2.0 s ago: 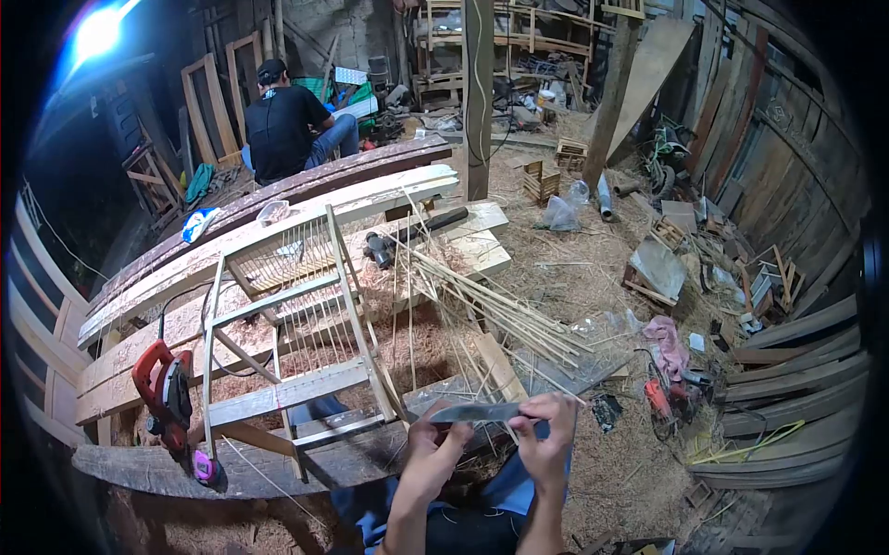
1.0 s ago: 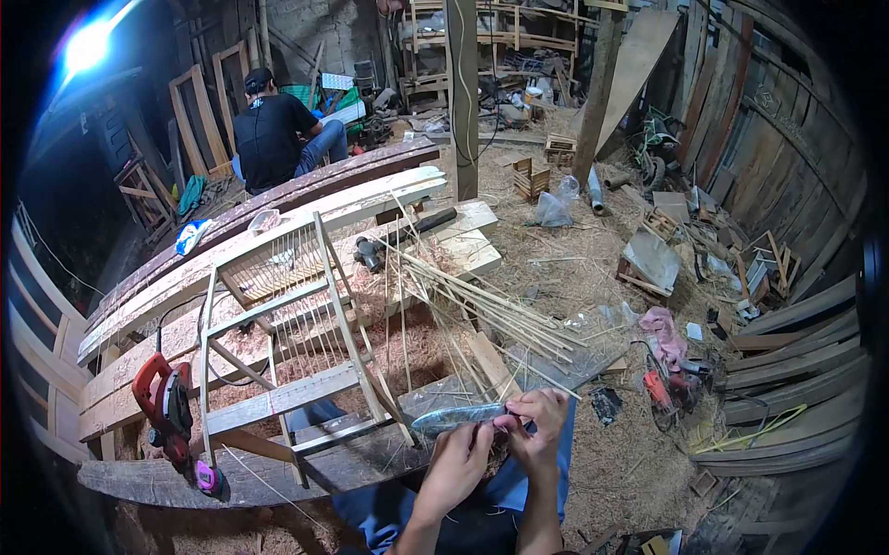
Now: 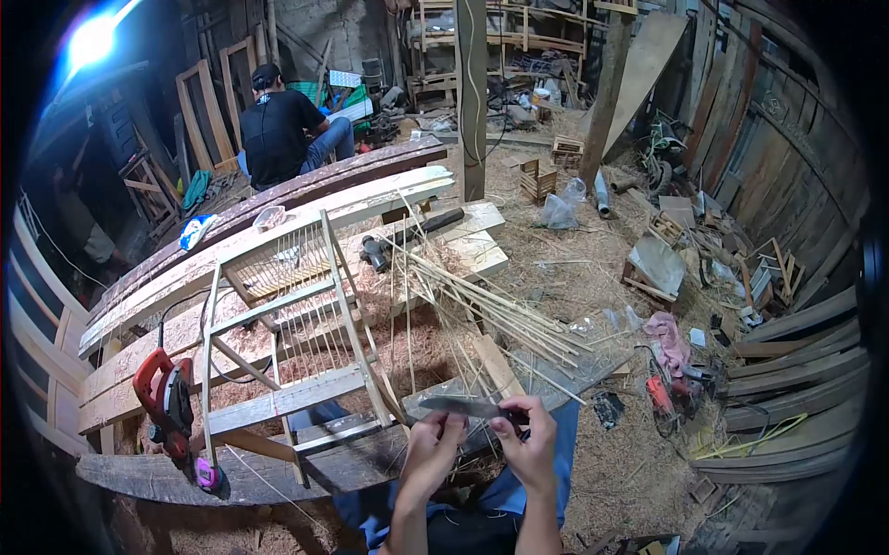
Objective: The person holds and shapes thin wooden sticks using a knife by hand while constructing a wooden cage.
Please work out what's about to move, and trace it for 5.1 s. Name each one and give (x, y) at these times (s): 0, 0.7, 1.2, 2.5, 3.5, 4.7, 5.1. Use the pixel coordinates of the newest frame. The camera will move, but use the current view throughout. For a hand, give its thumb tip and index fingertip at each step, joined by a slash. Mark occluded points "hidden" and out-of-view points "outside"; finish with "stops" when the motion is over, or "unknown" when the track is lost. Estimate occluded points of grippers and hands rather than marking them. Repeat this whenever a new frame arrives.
steel knife with dark handle: (472, 408) (475, 420) (501, 411) (487, 423) (592, 383) (549, 400) (475, 427)
thin wooden stick: (461, 405) (475, 419) (481, 415) (495, 413) (479, 405) (479, 404) (490, 415)
left hand: (457, 406)/(464, 417) (469, 420)/(476, 435) (478, 412)/(479, 434) (488, 434)/(489, 405) (473, 431)/(477, 399) (473, 426)/(481, 404) (483, 434)/(489, 410)
right hand: (490, 415)/(506, 403) (504, 414)/(511, 415) (512, 414)/(531, 406) (496, 424)/(519, 415) (600, 396)/(606, 402) (553, 406)/(571, 406) (484, 430)/(510, 420)

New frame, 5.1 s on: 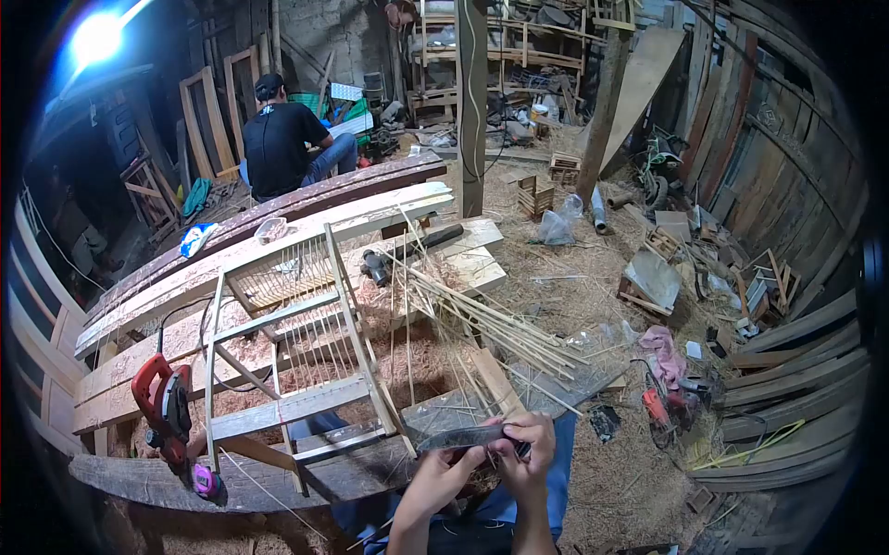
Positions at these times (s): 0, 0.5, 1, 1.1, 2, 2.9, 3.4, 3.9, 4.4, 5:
steel knife with dark handle: (475, 436) (604, 394) (472, 439) (474, 439) (592, 395) (494, 425) (489, 428) (478, 439) (555, 396) (464, 438)
thin wooden stick: (489, 425) (471, 435) (494, 425) (496, 425) (468, 415) (482, 434) (484, 437) (495, 430) (488, 426) (487, 431)
left hand: (483, 443)/(488, 420) (476, 451)/(483, 424) (481, 440)/(486, 416) (485, 443)/(489, 419) (470, 434)/(475, 407) (484, 448)/(490, 424) (485, 441)/(496, 425) (486, 442)/(493, 416) (483, 439)/(490, 419) (475, 435)/(484, 416)
right hand: (484, 438)/(509, 429) (603, 400)/(605, 408) (483, 442)/(506, 432) (485, 441)/(507, 433) (597, 406)/(601, 412) (510, 424)/(533, 422) (499, 431)/(522, 425) (491, 441)/(515, 430) (563, 404)/(572, 405) (477, 440)/(503, 430)

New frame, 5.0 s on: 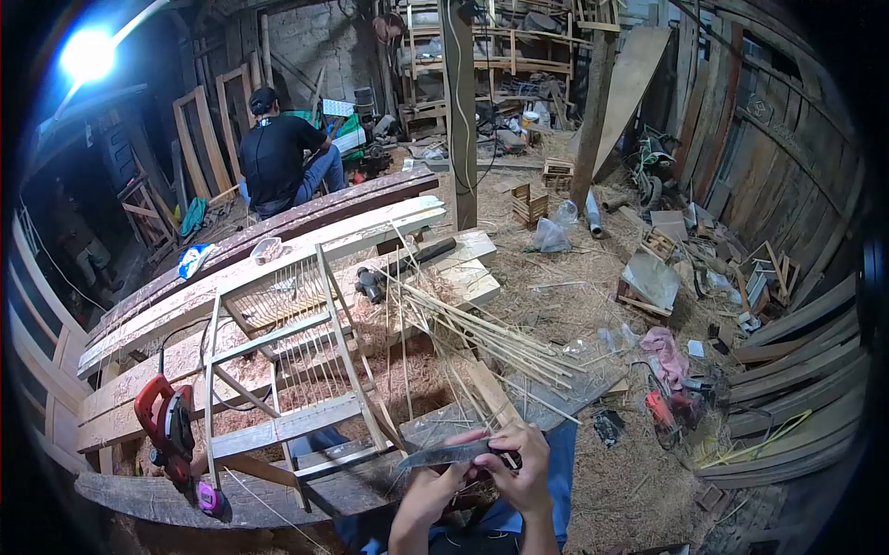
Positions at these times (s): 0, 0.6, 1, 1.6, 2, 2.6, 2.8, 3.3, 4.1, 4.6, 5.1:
steel knife with dark handle: (458, 452) (473, 444) (481, 444) (501, 432) (463, 452) (484, 437) (518, 415) (518, 415) (461, 439) (482, 425) (458, 445)
thin wooden stick: (481, 444) (477, 445) (477, 446) (465, 443) (475, 449) (471, 442) (480, 441) (477, 442) (479, 439) (487, 433) (490, 424)
right hand: (471, 454)/(497, 443) (490, 443)/(513, 435) (493, 445)/(519, 435) (510, 437)/(532, 430) (475, 455)/(498, 442) (498, 439)/(518, 430) (522, 424)/(539, 421) (525, 422)/(545, 419) (477, 448)/(495, 438) (497, 439)/(513, 431) (482, 449)/(487, 438)

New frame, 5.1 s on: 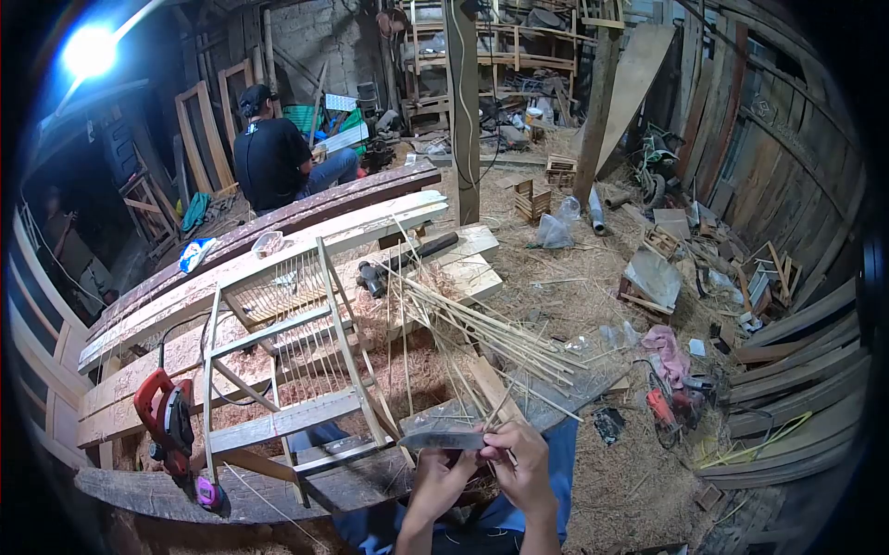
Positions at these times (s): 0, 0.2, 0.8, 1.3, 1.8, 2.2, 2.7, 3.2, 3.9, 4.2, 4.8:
steel knife with dark handle: (458, 441) (462, 446) (584, 410) (465, 448) (474, 442) (540, 415) (470, 448) (589, 399) (461, 446) (483, 432) (528, 419)
thin wooden stick: (490, 420) (493, 419) (473, 420) (493, 422) (499, 422) (488, 425) (500, 426) (459, 432) (495, 424) (491, 424) (458, 423)
left hand: (477, 440)/(479, 429) (475, 447)/(481, 432) (465, 435)/(468, 432) (481, 444)/(480, 435) (486, 446)/(487, 438) (479, 437)/(480, 433) (487, 450)/(488, 442) (448, 449)/(451, 445) (481, 445)/(485, 438) (483, 442)/(485, 442) (454, 431)/(453, 426)
right hand: (482, 445)/(488, 434) (482, 446)/(491, 437) (594, 416)/(600, 418) (482, 448)/(499, 439) (494, 441)/(509, 433) (554, 420)/(568, 421) (486, 446)/(505, 438) (597, 411)/(601, 416) (481, 446)/(498, 437) (504, 431)/(521, 426) (547, 422)/(561, 422)

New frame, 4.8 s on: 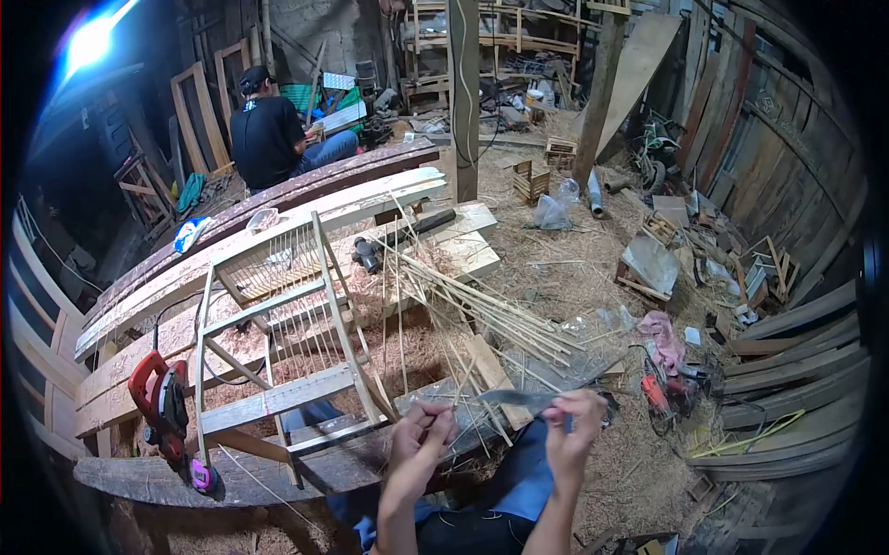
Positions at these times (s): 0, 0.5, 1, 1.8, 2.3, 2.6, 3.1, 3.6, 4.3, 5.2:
steel knife with dark handle: (525, 400) (463, 421) (473, 414) (517, 392) (518, 395) (504, 405) (493, 408) (474, 407) (461, 406) (480, 400)
thin wooden stick: (454, 402) (493, 404) (499, 400) (458, 403) (445, 407) (445, 408) (472, 421) (482, 417) (469, 415) (480, 424)
left hand: (450, 410)/(449, 405) (479, 426)/(481, 416) (484, 425)/(488, 418) (451, 411)/(454, 400) (443, 413)/(443, 406) (444, 412)/(441, 403) (476, 427)/(476, 426) (473, 423)/(476, 422) (466, 415)/(470, 417) (482, 423)/(474, 418)
right hand: (545, 403)/(558, 404) (485, 421)/(499, 415) (498, 414)/(515, 412) (535, 398)/(551, 400) (533, 402)/(549, 402) (521, 409)/(538, 407) (508, 412)/(525, 409) (496, 414)/(512, 411) (479, 416)/(491, 406) (501, 407)/(514, 405)

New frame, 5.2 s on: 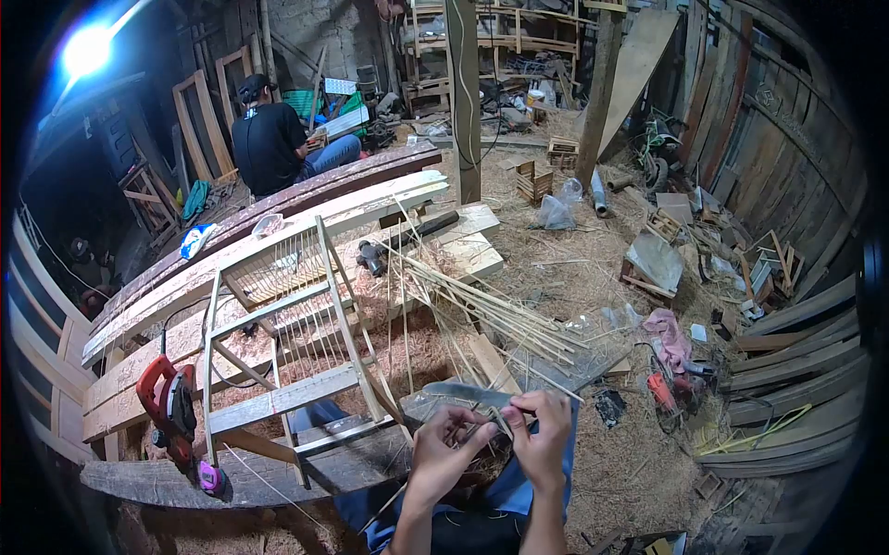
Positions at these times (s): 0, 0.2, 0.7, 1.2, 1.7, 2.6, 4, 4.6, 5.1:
steel knife with dark handle: (483, 398) (465, 409) (454, 418) (469, 428) (521, 400) (520, 399) (328, 531) outside (231, 536)
thin wooden stick: (483, 422) (475, 411) (476, 411) (492, 419) (469, 406) (447, 406) (340, 507) outside outside
left hand: (486, 421)/(478, 416) (473, 419)/(464, 410) (467, 421)/(473, 417) (481, 430)/(479, 417) (466, 411)/(469, 409) (444, 408)/(450, 410) (344, 533)/(346, 525) outside outside
right hand: (504, 404)/(517, 403) (482, 415)/(500, 409) (473, 420)/(486, 416) (486, 427)/(505, 420) (533, 404)/(548, 403) (529, 397)/(543, 397) (348, 531)/(359, 519) outside (242, 540)/(249, 532)

